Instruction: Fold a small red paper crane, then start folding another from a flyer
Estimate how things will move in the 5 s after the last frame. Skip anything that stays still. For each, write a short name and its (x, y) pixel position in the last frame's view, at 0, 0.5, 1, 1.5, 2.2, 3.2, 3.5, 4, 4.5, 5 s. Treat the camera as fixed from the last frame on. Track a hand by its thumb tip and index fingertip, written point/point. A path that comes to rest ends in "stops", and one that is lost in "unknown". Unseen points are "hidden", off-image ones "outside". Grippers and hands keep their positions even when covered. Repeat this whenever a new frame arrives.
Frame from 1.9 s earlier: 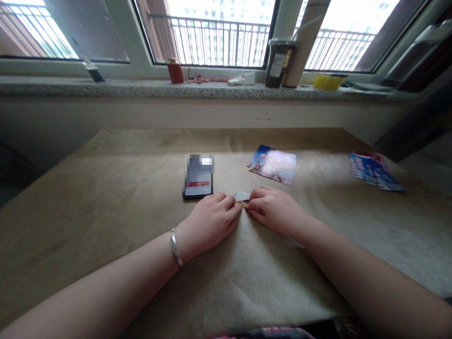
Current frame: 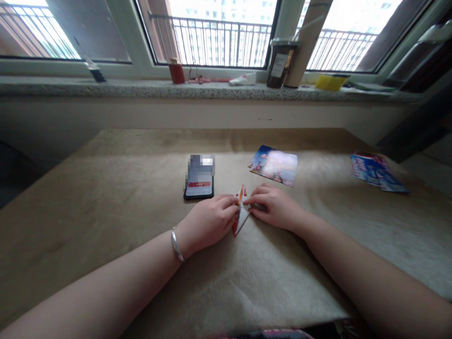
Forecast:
right hand: (252, 209)/(244, 207) (250, 211)/(245, 207) (250, 212)/(244, 205) (252, 213)/(245, 207) (244, 211)/(247, 212) (248, 206)/(245, 208) (249, 205)/(247, 208) (250, 205)/(253, 209) stops

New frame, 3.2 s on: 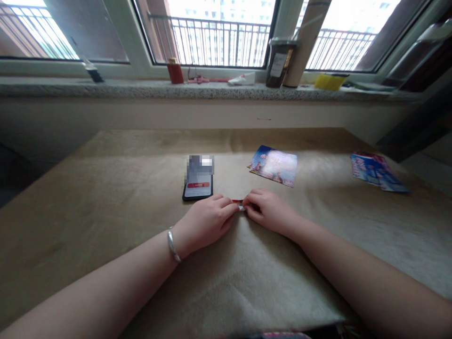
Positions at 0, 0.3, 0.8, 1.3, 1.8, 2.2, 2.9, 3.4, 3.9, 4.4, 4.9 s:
left hand: (233, 217)/(240, 211) (234, 218)/(243, 212) (235, 219)/(242, 212) (234, 220)/(243, 212) (235, 219)/(241, 213) (235, 219)/(242, 212) (238, 218)/(240, 214) (236, 218)/(239, 214) (236, 218)/(236, 220) (236, 217)/(233, 221) (236, 216)/(236, 218)
right hand: (247, 207)/(244, 210) (248, 206)/(246, 209) (249, 207)/(252, 211) (249, 206)/(253, 210) (248, 206)/(253, 211) (250, 208)/(250, 209) (253, 209)/(249, 213) (254, 210)/(249, 213) (256, 210)/(252, 215) (259, 215)/(255, 218) (259, 216)/(255, 218)

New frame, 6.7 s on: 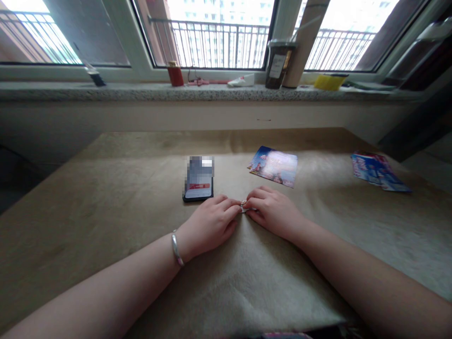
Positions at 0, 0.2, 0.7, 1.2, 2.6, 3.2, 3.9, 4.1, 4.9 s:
small red and white origami paper: (243, 207) (243, 207) (243, 209) (243, 211) (242, 214) (239, 214) (240, 216) (240, 216) (240, 212)
left hand: (238, 221)/(244, 213) (235, 216)/(240, 212) (234, 212)/(239, 208) (236, 213)/(242, 205) (239, 215)/(236, 214) (237, 217)/(231, 221) (234, 217)/(227, 219) (230, 218)/(226, 222) (231, 210)/(236, 212)
right hand: (246, 210)/(245, 210) (247, 211)/(246, 210) (246, 207)/(245, 209) (247, 203)/(245, 206) (243, 211)/(245, 211) (243, 215)/(247, 217) (246, 215)/(253, 218) (247, 215)/(253, 219) (254, 209)/(248, 210)

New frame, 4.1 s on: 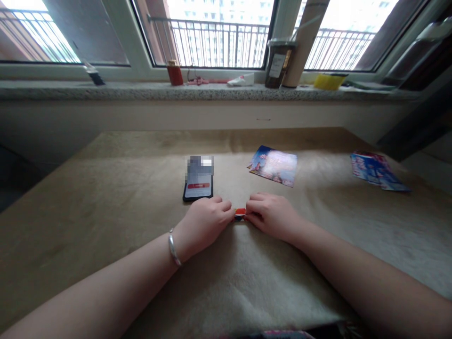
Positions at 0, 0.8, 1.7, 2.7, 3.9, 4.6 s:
left hand: (229, 217)/(226, 221) (231, 209)/(236, 211) (234, 213)/(236, 212) (234, 211)/(235, 211) (240, 222)/(239, 218) (237, 220)/(245, 209)
right hand: (247, 214)/(253, 218) (254, 208)/(248, 209) (249, 209)/(245, 207) (247, 209)/(247, 208) (249, 206)/(249, 206) (249, 205)/(247, 206)

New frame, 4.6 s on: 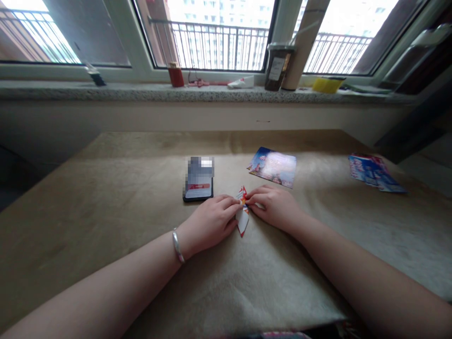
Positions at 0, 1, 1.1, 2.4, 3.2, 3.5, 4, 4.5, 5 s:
left hand: (238, 220)/(246, 209) (239, 221)/(248, 212) (238, 221)/(249, 212) (235, 216)/(237, 215) (235, 214)/(237, 213) (236, 219)/(236, 216) (236, 216)/(232, 216) stops
right hand: (250, 205)/(247, 207) (247, 206)/(240, 202) (247, 205)/(239, 198) (247, 216)/(243, 216) (249, 212)/(246, 217) (250, 211)/(248, 216) (245, 214)/(244, 213) stops

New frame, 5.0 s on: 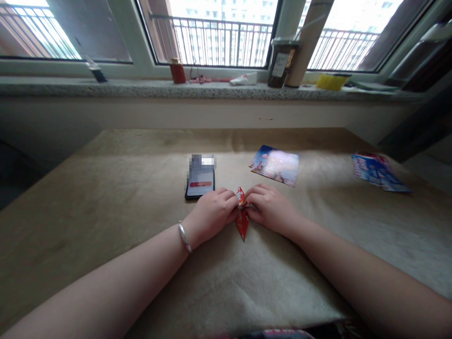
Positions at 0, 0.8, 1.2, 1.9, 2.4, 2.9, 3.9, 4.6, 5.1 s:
left hand: (239, 210)/(235, 210) (238, 206)/(237, 210) (238, 206)/(233, 207) (236, 207)/(238, 207) (239, 213)/(243, 208) (240, 211)/(245, 208) (236, 214)/(246, 209) (236, 215)/(246, 211) (234, 214)/(247, 207)
right hand: (247, 208)/(246, 208) (247, 207)/(247, 211) (244, 204)/(248, 208) (248, 202)/(252, 205) (248, 202)/(252, 204) (248, 203)/(251, 206) (247, 204)/(250, 206) (249, 212)/(249, 214) (250, 204)/(247, 192)

